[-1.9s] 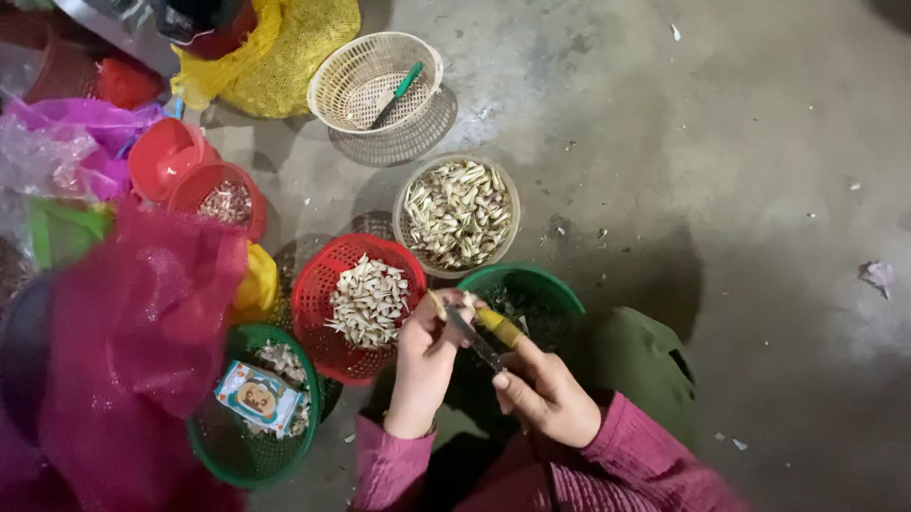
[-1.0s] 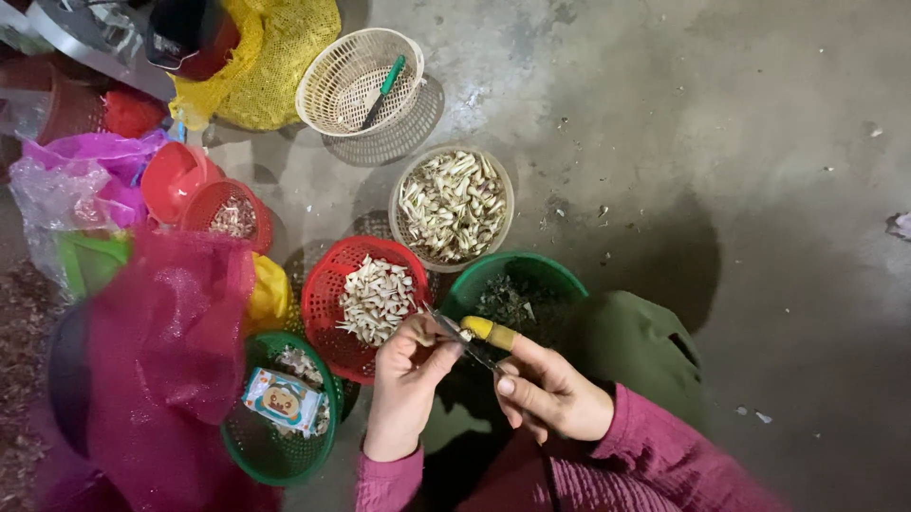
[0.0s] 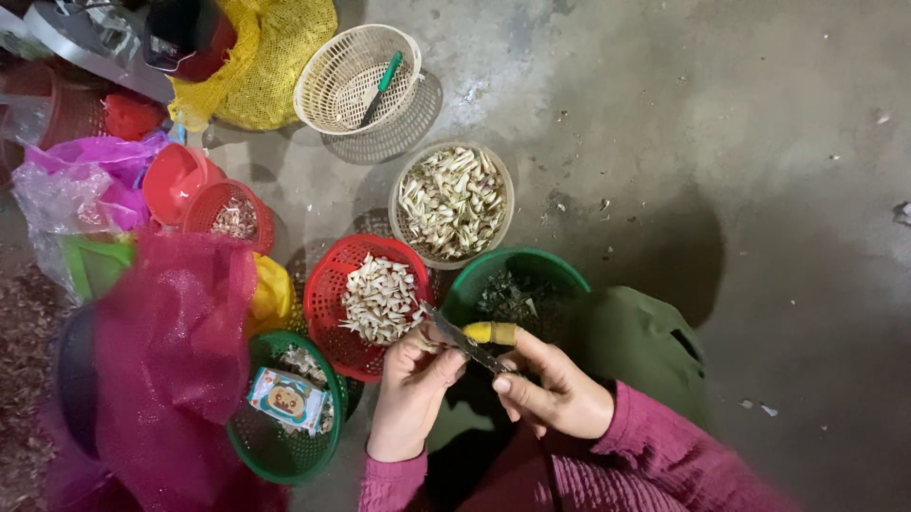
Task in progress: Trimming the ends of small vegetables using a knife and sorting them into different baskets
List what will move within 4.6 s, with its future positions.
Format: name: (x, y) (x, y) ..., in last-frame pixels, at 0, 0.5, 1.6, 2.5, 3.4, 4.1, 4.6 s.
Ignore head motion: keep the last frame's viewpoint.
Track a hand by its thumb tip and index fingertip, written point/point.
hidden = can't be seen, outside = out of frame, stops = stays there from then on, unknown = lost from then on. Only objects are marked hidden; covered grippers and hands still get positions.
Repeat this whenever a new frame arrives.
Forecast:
green-handled knife: (492, 366) (490, 357) (517, 339) (512, 339) (500, 354) (514, 334) (497, 358)
small white shallot bulb: (450, 346) (465, 325) (455, 326) (469, 324) stops
left hand: (458, 358)/(457, 347) (455, 350)/(456, 332) (450, 341)/(443, 332) (464, 341)/(455, 333) (464, 341)/(452, 332) (462, 342)/(454, 332) (456, 341)/(450, 331)
right hand: (499, 381)/(473, 333) (498, 378)/(480, 314) (520, 344)/(499, 291) (507, 348)/(488, 295) (503, 366)/(482, 311) (517, 343)/(494, 296) (503, 373)/(484, 310)

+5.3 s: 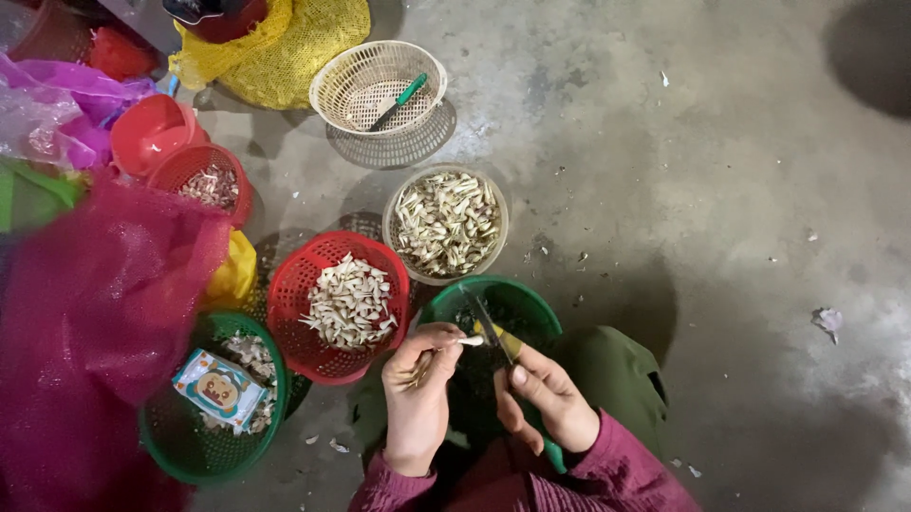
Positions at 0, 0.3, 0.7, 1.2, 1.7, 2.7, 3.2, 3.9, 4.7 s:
green-handled knife: (512, 367) (497, 375) (507, 367) (495, 365) (493, 364) (495, 361) (476, 387) (481, 392) (497, 367)
small white shallot bulb: (419, 373) (420, 373) (428, 373) (439, 363) (431, 351) (416, 325) (448, 348) (450, 357) (448, 361)
left hand: (458, 351)/(455, 343) (459, 352)/(454, 339) (464, 351)/(463, 341) (466, 352)/(466, 334) (467, 352)/(465, 351) (425, 343)/(427, 330) (432, 360)/(434, 340) (435, 369)/(440, 351) (448, 378)/(441, 359)
right hand: (517, 371)/(485, 330) (501, 384)/(484, 326) (510, 380)/(491, 321) (502, 378)/(485, 328) (502, 381)/(494, 336) (498, 370)/(485, 314) (479, 402)/(464, 340) (486, 406)/(464, 349) (503, 376)/(484, 330)

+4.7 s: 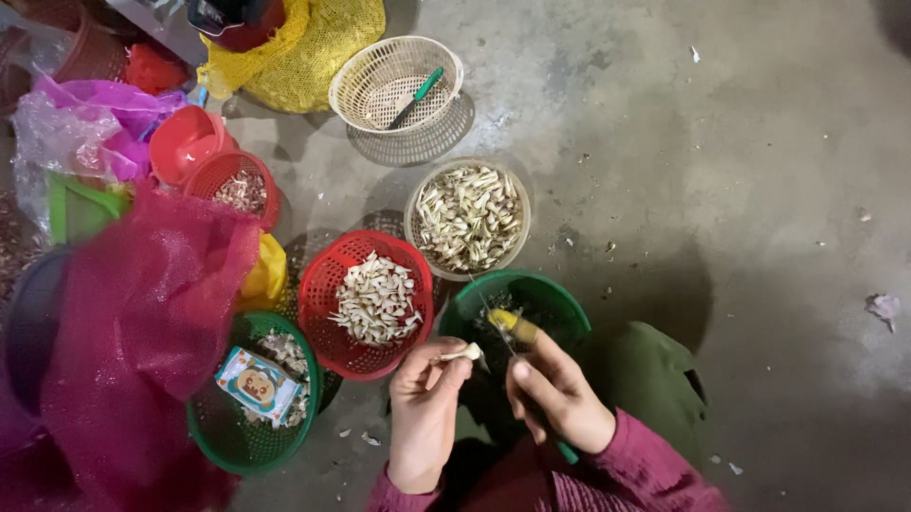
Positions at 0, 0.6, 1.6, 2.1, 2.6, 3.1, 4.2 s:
green-handled knife: (515, 358) (515, 380) (496, 379) (509, 360) (512, 355) (515, 336) (555, 335)
plump white shallot bulb: hidden hidden hidden hidden hidden (472, 247) (445, 288)
left hand: (465, 369)/(457, 351) (464, 366)/(457, 349) (461, 366)/(458, 358) (438, 256)/(448, 245) (464, 227)/(465, 229) (463, 265)/(463, 250) (453, 294)/(454, 281)
right hand: (520, 368)/(502, 321) (519, 384)/(486, 339) (497, 392)/(483, 338) (515, 381)/(501, 330) (514, 369)/(507, 326) (518, 350)/(523, 281) (560, 339)/(538, 285)

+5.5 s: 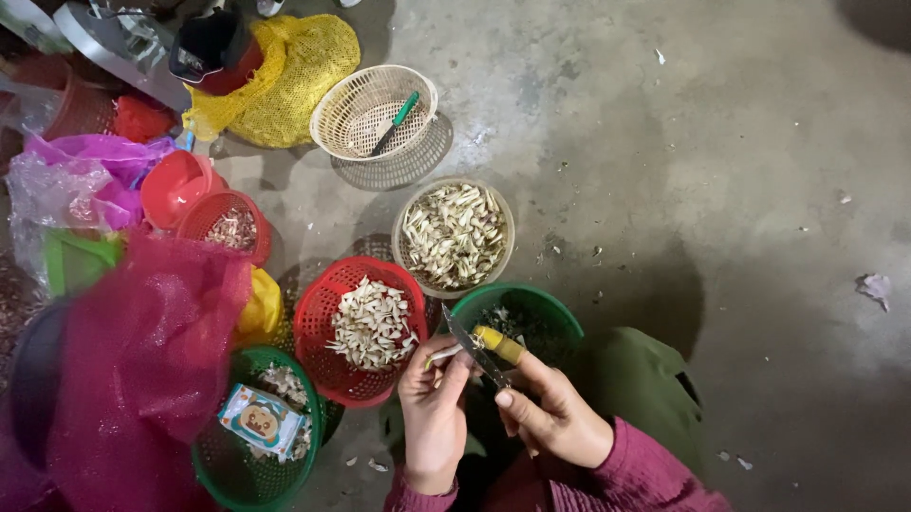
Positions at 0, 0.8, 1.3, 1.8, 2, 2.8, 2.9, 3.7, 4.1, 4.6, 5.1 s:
green-handled knife: (500, 381) (497, 385) (518, 364) (501, 385) (502, 381) (499, 381) (506, 376) (496, 381) (516, 374) (524, 370) (504, 381)
plump white shallot bulb: (450, 351) (475, 335) (478, 346) (468, 342) (470, 344) (480, 338) (482, 338) (480, 335) (475, 341) (473, 347) (461, 354)
left hand: (467, 362)/(461, 339) (464, 365)/(468, 328) (453, 357)/(477, 345) (446, 359)/(461, 339) (449, 361)/(460, 338) (467, 366)/(467, 335) (468, 367)/(468, 336) (466, 363)/(463, 340) (467, 362)/(466, 344) (469, 362)/(474, 347) (462, 366)/(469, 340)
right hand: (503, 397)/(488, 339) (502, 400)/(497, 327) (523, 371)/(500, 327) (506, 401)/(490, 341) (508, 395)/(489, 341) (507, 397)/(498, 330) (513, 390)/(500, 326) (508, 397)/(503, 326) (519, 385)/(499, 324) (527, 373)/(492, 336) (509, 391)/(496, 324)

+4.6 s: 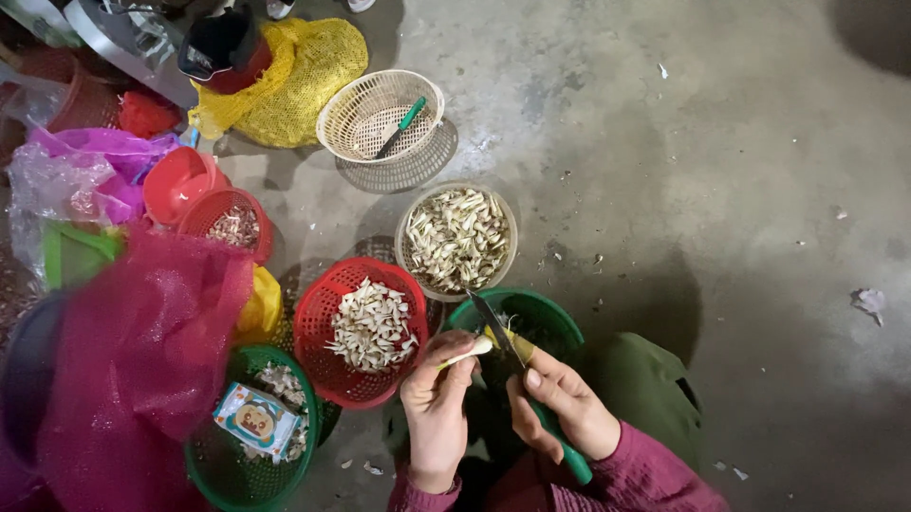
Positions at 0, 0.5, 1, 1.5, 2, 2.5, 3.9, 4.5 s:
green-handled knife: (525, 373) (506, 383) (512, 372) (484, 403) (505, 383) (502, 395) (494, 409) (488, 411)
plump white shallot bulb: hidden hidden hidden (405, 376) (464, 364) (450, 361) (456, 386) (462, 371)
left hand: (472, 363)/(477, 348) (464, 367)/(472, 342) (480, 405)/(480, 387) (399, 358)/(376, 305) (457, 373)/(474, 346) (438, 376)/(435, 365) (451, 399)/(446, 390) (454, 397)/(449, 391)
right hand: (529, 375)/(495, 339) (510, 392)/(498, 326) (519, 389)/(511, 345) (488, 410)/(460, 363) (510, 386)/(482, 342) (506, 406)/(494, 339) (496, 426)/(479, 366) (497, 429)/(480, 357)

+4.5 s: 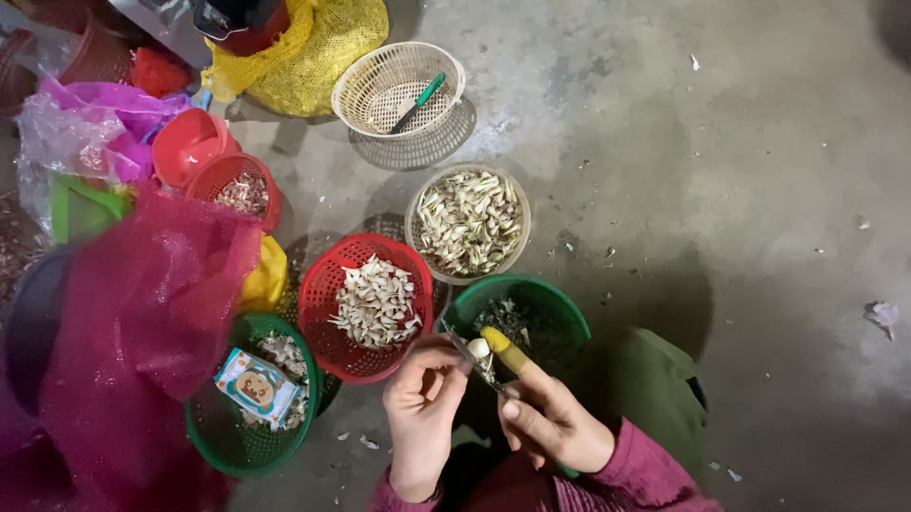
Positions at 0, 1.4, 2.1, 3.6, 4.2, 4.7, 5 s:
green-handled knife: (500, 390) (506, 383) (554, 344) (525, 369) (518, 380) stops
plump white shallot bulb: (477, 348) (494, 339) stops
left hand: (467, 373)/(463, 367) (469, 368)/(473, 346) stops
right hand: (508, 408)/(494, 336) (514, 400)/(507, 329) (556, 354)/(551, 296) (527, 379)/(507, 327) (520, 396)/(509, 323) (515, 402)/(507, 322) (523, 389)/(502, 329)

